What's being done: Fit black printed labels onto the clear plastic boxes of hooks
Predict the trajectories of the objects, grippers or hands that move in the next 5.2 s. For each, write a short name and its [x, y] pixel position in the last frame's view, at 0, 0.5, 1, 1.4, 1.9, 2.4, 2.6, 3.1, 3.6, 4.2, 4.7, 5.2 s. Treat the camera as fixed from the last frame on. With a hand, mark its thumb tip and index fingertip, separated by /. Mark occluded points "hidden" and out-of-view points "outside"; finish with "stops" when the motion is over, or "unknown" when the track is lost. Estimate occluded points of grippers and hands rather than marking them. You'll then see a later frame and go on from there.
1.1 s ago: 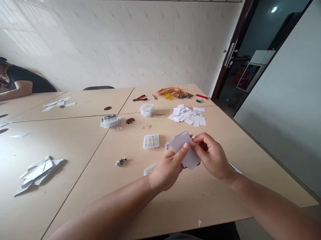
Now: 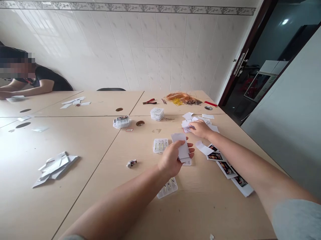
stack of white paper labels: [181, 147] [180, 147] [181, 147] [180, 147] [180, 147] [184, 141] [183, 139] [188, 151] [186, 149] [194, 157] [191, 152] [190, 152]
small bunch of white labels: [191, 124] [202, 115] [207, 114] [208, 113] [206, 113] [198, 153] [200, 151] [198, 143] [211, 142] [207, 148] hidden hidden
left hand: [183, 142]/[186, 140] [182, 141]/[186, 140] [183, 140]/[187, 140] [183, 140]/[186, 140] [183, 139]/[187, 139] [189, 140]/[193, 139] [185, 138]/[189, 138] [192, 143]/[197, 142] [191, 149]/[193, 144] [203, 151]/[201, 152] [200, 148]/[198, 147] [200, 146]/[199, 147]
right hand: [186, 129]/[185, 125] [198, 118]/[197, 117] [204, 116]/[202, 115] [204, 116]/[204, 115] [203, 116]/[204, 114] [210, 148]/[196, 148] [211, 149]/[202, 149] [204, 140]/[207, 151] [216, 140]/[214, 143] [204, 149]/[203, 148] [194, 149]/[196, 155] [192, 148]/[189, 148]

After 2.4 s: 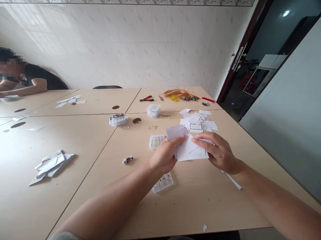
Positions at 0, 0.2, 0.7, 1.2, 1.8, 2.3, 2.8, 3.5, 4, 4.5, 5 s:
stack of white paper labels: [179, 137] [178, 135] [183, 146] [181, 144] [189, 152] [186, 147] [185, 148] [178, 146] [177, 146] [178, 144] [179, 140]
small bunch of white labels: [192, 149] [194, 146] [193, 138] [206, 137] [202, 143] hidden hidden hidden hidden hidden hidden
black-bordered white label: hidden hidden hidden hidden hidden hidden hidden [196, 122] [201, 118] [191, 137] [183, 160]
left hand: [184, 136]/[188, 134] [180, 134]/[184, 134] [187, 139]/[191, 138] [186, 144]/[188, 139] [198, 146]/[196, 147] [194, 143]/[192, 143] [194, 141]/[193, 142] [180, 138]/[185, 138] [179, 138]/[182, 138] [178, 131]/[184, 136] [183, 136]/[188, 133]
right hand: [204, 143]/[190, 143] [205, 144]/[195, 144] [198, 135]/[202, 146] [210, 135]/[209, 138] [199, 144]/[198, 143] [189, 144]/[191, 151] [187, 144]/[185, 144] [191, 128]/[191, 125] [200, 113]/[199, 113] [197, 141]/[190, 137] [190, 163]/[185, 161]

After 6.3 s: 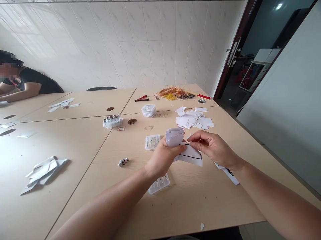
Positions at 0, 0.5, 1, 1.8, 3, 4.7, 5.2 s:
stack of white paper labels: [175, 137] [169, 134] [169, 135] [181, 151] stops
black-bordered white label: [191, 154] [186, 146] [186, 146] [189, 151] [181, 150] hidden hidden
small white paper scrap: hidden [203, 129] [211, 132] hidden hidden hidden hidden
left hand: [189, 146]/[185, 143] [183, 142]/[179, 134] [183, 142]/[179, 137] [182, 135]/[188, 143] [182, 141]/[190, 144] [183, 144]/[188, 143] [184, 143]/[189, 143]
right hand: [189, 142]/[187, 143] [202, 121]/[203, 124] [209, 126]/[210, 125] [189, 144]/[187, 143] [186, 120]/[187, 117] [189, 119]/[191, 117] [188, 121]/[190, 120]

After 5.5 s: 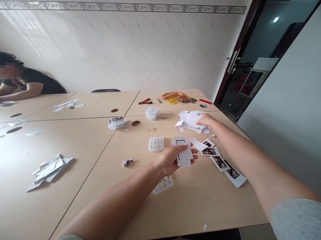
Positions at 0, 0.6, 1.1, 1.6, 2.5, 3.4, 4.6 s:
stack of white paper labels: [183, 151] [180, 147] [203, 151] [208, 165] [206, 168] [207, 172] [204, 170]
handful of white labels: [192, 119] [194, 131] [202, 143] hidden hidden hidden hidden
left hand: [187, 145]/[192, 146] [179, 137]/[184, 138] [178, 133]/[192, 134] [201, 156]/[202, 152] [199, 158]/[205, 158] [204, 169]/[208, 152] [205, 176]/[212, 156]
right hand: [192, 118]/[194, 117] [193, 127]/[192, 127] [201, 155]/[202, 146] [210, 168]/[202, 167] [208, 168]/[197, 161] [206, 173]/[200, 157] [207, 174]/[198, 172]

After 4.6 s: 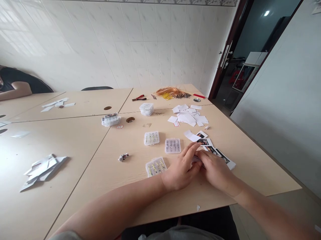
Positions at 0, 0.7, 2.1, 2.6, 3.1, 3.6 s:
stack of white paper labels: [197, 159] [190, 145] [164, 109] [166, 110] [169, 111] hidden
left hand: [197, 164]/[203, 145] [187, 142]/[191, 145] [163, 106]/[160, 107] [165, 109]/[161, 108] [169, 108]/[166, 105] [180, 110]/[178, 108]
right hand: [200, 163]/[192, 161] [198, 136]/[194, 130] [206, 118]/[205, 119] [204, 119]/[204, 119] [203, 119]/[203, 119] [205, 117]/[205, 117]

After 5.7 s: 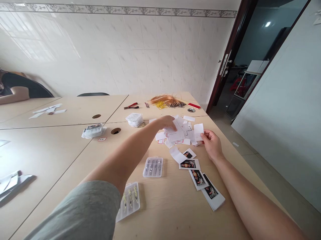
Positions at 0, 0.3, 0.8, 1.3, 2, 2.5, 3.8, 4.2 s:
large bunch of white and red-bordered labels: hidden [171, 124] [166, 144] [172, 147] [174, 143] [176, 146] [177, 147] [180, 151]
single white label: [199, 132] [200, 131] [185, 140] hidden hidden hidden hidden hidden
right hand: [198, 131]/[198, 130] [200, 129]/[200, 128] [182, 143]/[182, 147] [178, 150]/[178, 150] [182, 146]/[182, 144] [184, 146]/[182, 143] [183, 147]/[181, 141] [184, 149]/[180, 144]

